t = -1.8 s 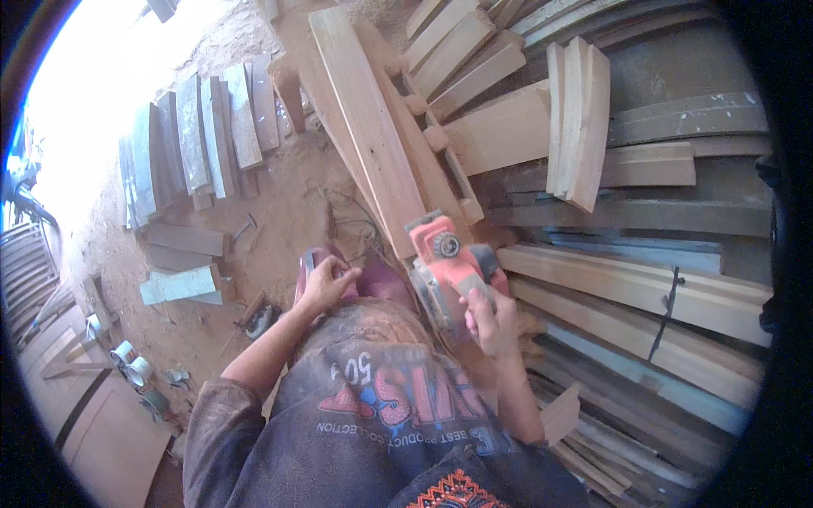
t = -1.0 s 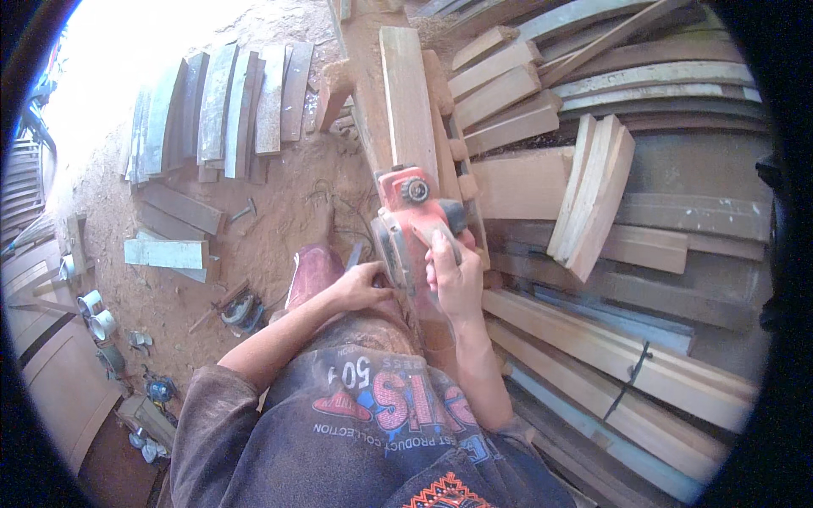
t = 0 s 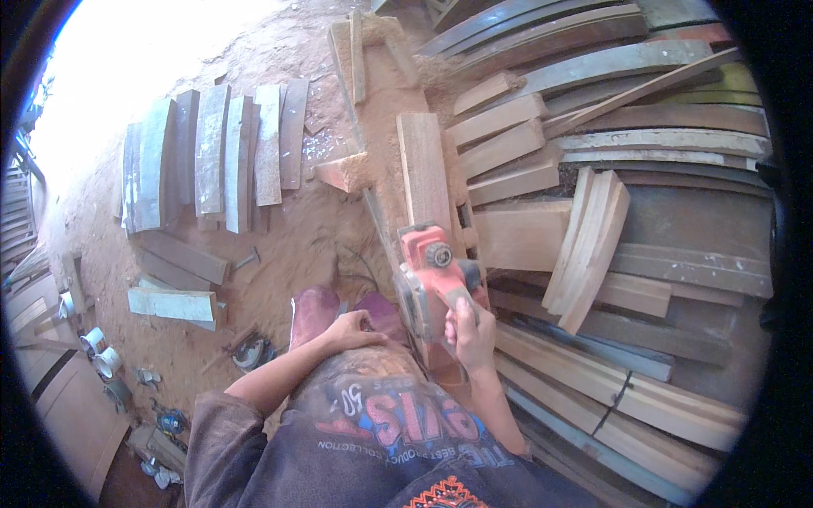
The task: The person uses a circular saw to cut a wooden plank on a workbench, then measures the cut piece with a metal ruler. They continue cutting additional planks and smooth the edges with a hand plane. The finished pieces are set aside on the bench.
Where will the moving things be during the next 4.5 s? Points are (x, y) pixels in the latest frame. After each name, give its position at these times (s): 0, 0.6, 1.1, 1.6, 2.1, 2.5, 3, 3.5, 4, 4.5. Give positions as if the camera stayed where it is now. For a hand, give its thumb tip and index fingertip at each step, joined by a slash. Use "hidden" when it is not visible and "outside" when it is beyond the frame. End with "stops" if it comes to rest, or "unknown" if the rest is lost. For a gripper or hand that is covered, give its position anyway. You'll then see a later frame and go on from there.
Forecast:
orange electric hand planer: (436, 282) (431, 196) (457, 387) (472, 394) (461, 385) stops
light wooden plank: (428, 203) (428, 203) (422, 239) (412, 256) (430, 260) (447, 248) (480, 248) (494, 256) (507, 273) (508, 270)
metal try square: (338, 315) (299, 313) (397, 338) (380, 372) (426, 408) (438, 406) (450, 396) (455, 391) (467, 396) (463, 386)
left hand: (384, 338)/(369, 330) (317, 309)/(310, 318) (413, 337)/(401, 337) (405, 342)/(398, 340) (446, 393)/(446, 355) (472, 390)/(473, 349) (494, 377)/(493, 337) (512, 376)/(512, 332) (526, 380)/(527, 346) (526, 373)/(523, 332)
right hand: (462, 287)/(449, 313) (456, 160)/(436, 185) (473, 402)/(461, 408) (477, 403)/(466, 407) (471, 393)/(461, 394) (470, 392)/(459, 394) (472, 393)/(461, 396) (475, 389)/(463, 394) stops

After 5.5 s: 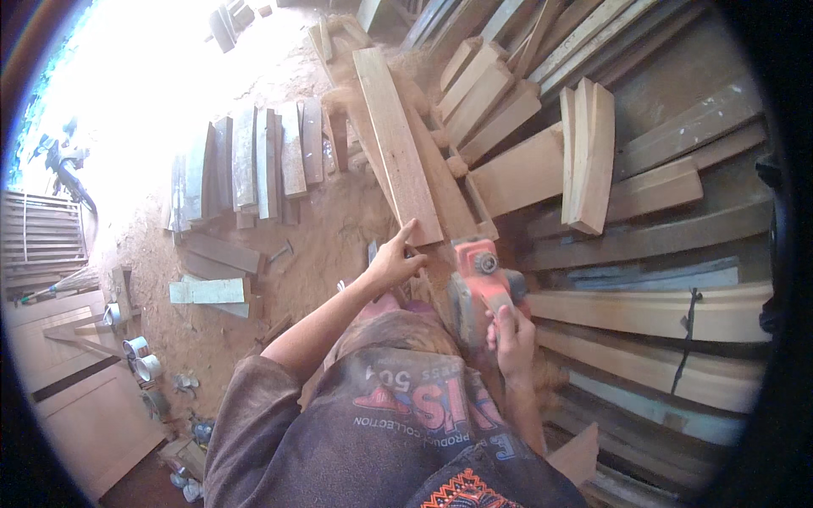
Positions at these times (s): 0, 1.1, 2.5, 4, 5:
orange electric hand planer: (485, 292) (380, 108) (441, 280) (397, 150) (399, 80)
light wooden plank: (398, 142) (401, 148) (401, 148) (401, 148) (388, 129)
metal try square: (373, 253) (327, 282) (404, 200) (368, 224) (373, 214)
left hand: (423, 258)/(409, 222) (341, 280)/(340, 276) (375, 197)/(382, 190) (387, 226)/(377, 225) (420, 230)/(402, 228)
right hand: (502, 306)/(487, 317) (380, 72)/(377, 93) (451, 294)/(453, 306) (403, 132)/(405, 158) (417, 53)/(406, 75)

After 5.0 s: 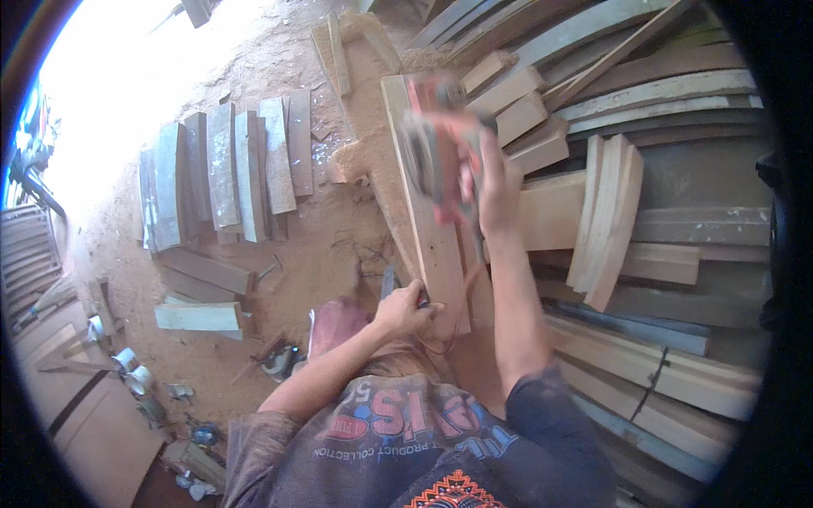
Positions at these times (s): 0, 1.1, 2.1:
orange electric hand planer: (445, 146) hidden (498, 377)
light wooden plank: (427, 216) (457, 290) (447, 270)
metal try square: (390, 282) (405, 325) (337, 326)
left hand: (442, 308)/(420, 297) (423, 331)/(420, 327) (330, 350)/(333, 345)
right hand: (489, 136)/(461, 154) (468, 366)/(487, 341) (439, 337)/(454, 322)

